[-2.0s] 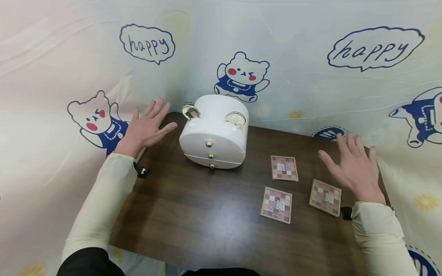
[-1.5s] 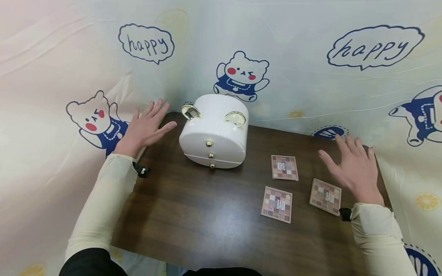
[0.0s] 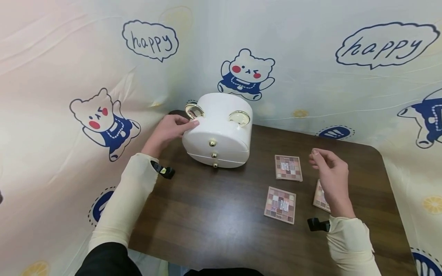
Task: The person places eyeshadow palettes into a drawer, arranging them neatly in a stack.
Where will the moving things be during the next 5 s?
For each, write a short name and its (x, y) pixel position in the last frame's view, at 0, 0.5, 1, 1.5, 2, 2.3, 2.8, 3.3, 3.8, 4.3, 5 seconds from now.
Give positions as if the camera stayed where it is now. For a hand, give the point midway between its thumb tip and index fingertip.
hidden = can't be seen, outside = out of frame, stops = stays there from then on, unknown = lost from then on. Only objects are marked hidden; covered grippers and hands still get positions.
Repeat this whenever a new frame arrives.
white top drawer with gold knob: (213, 142) (213, 142) (213, 142) (213, 142) (213, 142) (213, 142) (212, 143) (211, 148) (209, 156) (208, 161) (208, 163)
right hand: (306, 151) (275, 151) (248, 150) (223, 148) (207, 146) (205, 145) (204, 148) (202, 157) (200, 165) (198, 173) (197, 177)

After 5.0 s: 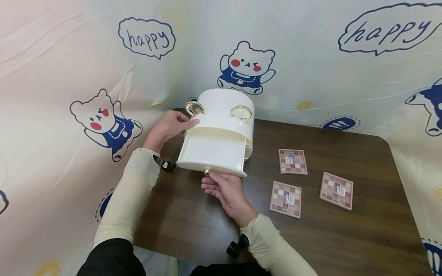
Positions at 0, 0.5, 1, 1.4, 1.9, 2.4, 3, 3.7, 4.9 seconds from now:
pink square eyeshadow palette: (285, 199) (285, 199) (285, 199) (285, 199) (285, 199) (282, 198) (285, 198) (285, 187) (258, 162)
right hand: (200, 174) (206, 180) (230, 189) (249, 188) (271, 193) (284, 200) (289, 201) (291, 191) (270, 164)

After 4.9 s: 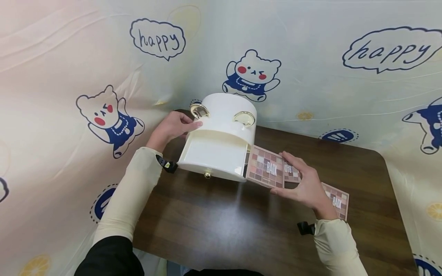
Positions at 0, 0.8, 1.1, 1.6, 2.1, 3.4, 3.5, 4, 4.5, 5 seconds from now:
pink square eyeshadow palette: (266, 167) (242, 159) (234, 155) (228, 152) (217, 150) (212, 154) stops
right hand: (271, 171) (247, 160) (239, 157) (234, 153) (222, 151) (215, 148) (215, 147) (236, 150) (259, 156) (277, 163)

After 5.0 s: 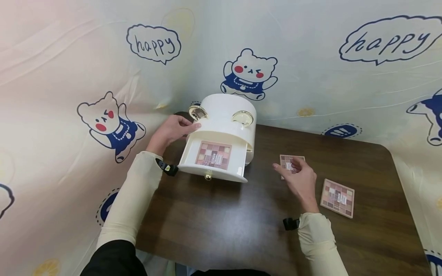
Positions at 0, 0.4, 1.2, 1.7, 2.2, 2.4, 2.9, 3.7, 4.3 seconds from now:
pink square eyeshadow palette: (292, 166) (292, 166) (293, 166) (293, 167) (294, 167) (294, 166) (294, 159) (283, 148) (264, 142)
right hand: (278, 161) (285, 166) (287, 172) (288, 176) (290, 175) (290, 174) (291, 167) (286, 157) (267, 152)

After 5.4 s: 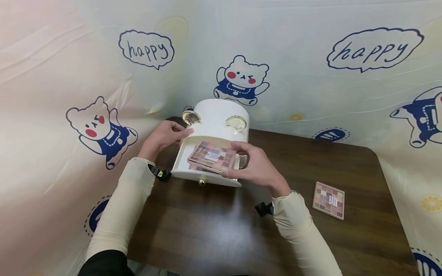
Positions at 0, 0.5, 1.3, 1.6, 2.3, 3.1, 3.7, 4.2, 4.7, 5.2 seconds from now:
right hand: (221, 158) (210, 157) (209, 156) (210, 156) (229, 156) (273, 164) (298, 176) (315, 188) (325, 199) (323, 209)

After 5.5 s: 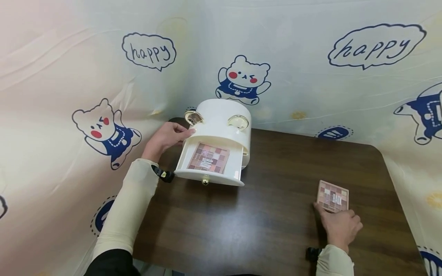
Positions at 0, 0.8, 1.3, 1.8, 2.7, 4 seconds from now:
pink square eyeshadow palette: (333, 198) (334, 198) (332, 194) (320, 175) (279, 155) (213, 152)
right hand: (327, 210) (331, 210) (332, 205) (323, 187) (289, 163) (224, 153)

